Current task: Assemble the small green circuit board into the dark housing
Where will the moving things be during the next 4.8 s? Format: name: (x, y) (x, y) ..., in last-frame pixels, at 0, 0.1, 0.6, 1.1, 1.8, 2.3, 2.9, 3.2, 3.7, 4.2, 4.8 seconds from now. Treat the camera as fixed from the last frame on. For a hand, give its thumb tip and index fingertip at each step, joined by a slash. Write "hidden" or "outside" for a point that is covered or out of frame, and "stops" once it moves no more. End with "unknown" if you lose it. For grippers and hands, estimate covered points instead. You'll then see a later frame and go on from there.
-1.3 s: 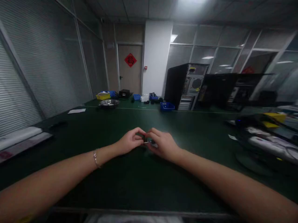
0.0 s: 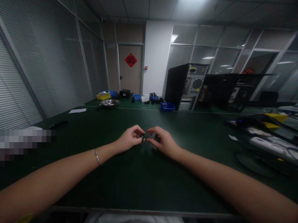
small green circuit board: (143, 138) (144, 136) (146, 137) (146, 136) (144, 135) (144, 135) (144, 135) (144, 135) (143, 134) (142, 134) (141, 130)
left hand: (144, 141)/(145, 134) (144, 140)/(146, 133) (145, 141)/(147, 134) (146, 139)/(150, 136) (145, 139)/(148, 134) (146, 139)/(148, 134) (145, 139)/(148, 134) (146, 139)/(148, 133) (145, 137)/(147, 132) (145, 139)/(142, 130) (144, 134)/(140, 127)
right hand: (149, 140)/(147, 134) (149, 139)/(148, 134) (150, 137)/(150, 141) (150, 138)/(151, 143) (150, 137)/(151, 142) (150, 137)/(150, 142) (150, 138)/(150, 142) (150, 137)/(150, 143) (151, 136)/(151, 141) (149, 139)/(145, 137) (149, 141)/(144, 135)

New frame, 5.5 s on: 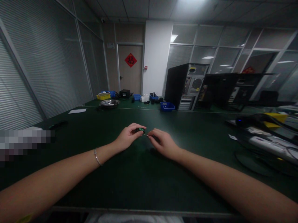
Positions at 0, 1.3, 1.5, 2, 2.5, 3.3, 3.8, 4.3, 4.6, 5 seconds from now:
left hand: (143, 132)/(146, 129) (145, 137)/(144, 135) (145, 137)/(144, 131) (144, 137)/(146, 133) (145, 137)/(145, 132) (145, 137)/(145, 133) (145, 137)/(145, 132) (144, 135)/(144, 131) (144, 133)/(143, 129) (143, 134)/(145, 132)

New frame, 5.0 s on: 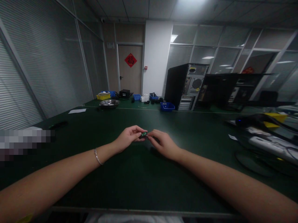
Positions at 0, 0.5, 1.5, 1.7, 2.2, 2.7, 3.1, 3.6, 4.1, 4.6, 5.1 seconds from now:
small green circuit board: (144, 134) (145, 138) (145, 135) (145, 136) (145, 135) (144, 142) (143, 148) (143, 148) (146, 141) (144, 138) (144, 138)
small dark housing: hidden hidden hidden hidden hidden hidden (140, 150) (139, 148) (142, 141) hidden hidden
thin metal tool: hidden hidden hidden hidden hidden (148, 133) (147, 136) (147, 144) (148, 138) hidden hidden
left hand: (144, 134)/(145, 133) (145, 142)/(148, 136) (145, 137)/(147, 133) (145, 136)/(146, 132) (145, 135)/(146, 131) (146, 144)/(146, 149) (147, 144)/(145, 145) (142, 155)/(143, 147) (144, 147)/(147, 138) stops
right hand: (150, 139)/(146, 139) (149, 140)/(145, 140) (151, 138)/(149, 140) (151, 137)/(149, 140) (150, 137)/(149, 139) (151, 136)/(149, 138) (150, 140)/(148, 141) (149, 153)/(146, 147) (150, 148)/(148, 143) (149, 142)/(146, 136) (149, 142)/(146, 137)

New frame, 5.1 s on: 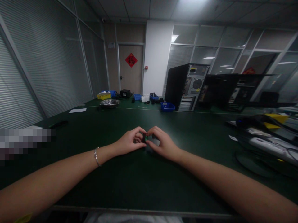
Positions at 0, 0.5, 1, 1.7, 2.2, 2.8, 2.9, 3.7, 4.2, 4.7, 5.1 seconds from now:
left hand: (146, 147)/(147, 136) (147, 141)/(146, 136) (145, 137)/(145, 133) (145, 141)/(149, 136) stops

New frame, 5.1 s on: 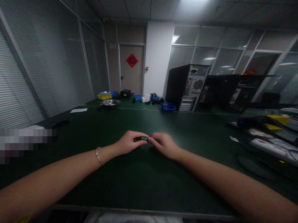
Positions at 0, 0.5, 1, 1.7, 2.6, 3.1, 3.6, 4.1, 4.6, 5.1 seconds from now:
left hand: (146, 143)/(150, 138) (147, 143)/(150, 138) (147, 142)/(151, 137) (148, 143)/(148, 139) (147, 146)/(147, 137) (145, 137)/(148, 134) (145, 138)/(148, 134) (145, 139)/(149, 134) (146, 138)/(149, 133) (144, 135)/(147, 136)

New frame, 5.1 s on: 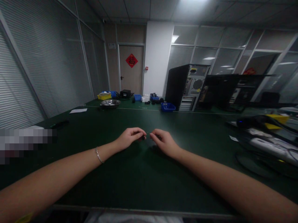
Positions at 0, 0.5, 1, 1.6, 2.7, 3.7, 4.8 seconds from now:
small green circuit board: (144, 137) (144, 141) (143, 146) hidden hidden (144, 140) (144, 137)
small dark housing: hidden hidden (141, 146) (140, 141) (139, 135) (141, 142) (142, 139)
thin metal tool: hidden hidden (147, 138) (149, 139) (150, 143) hidden hidden
left hand: (144, 135)/(147, 135) (147, 142)/(148, 146) (143, 138)/(147, 138) (145, 145)/(146, 137) (140, 127)/(141, 137) (146, 134)/(146, 142) (145, 139)/(146, 137)
right hand: (151, 136)/(150, 140) (150, 138)/(149, 142) (150, 138)/(149, 141) (155, 146)/(149, 144) (154, 153)/(149, 148) (149, 144)/(146, 138) (149, 143)/(145, 134)

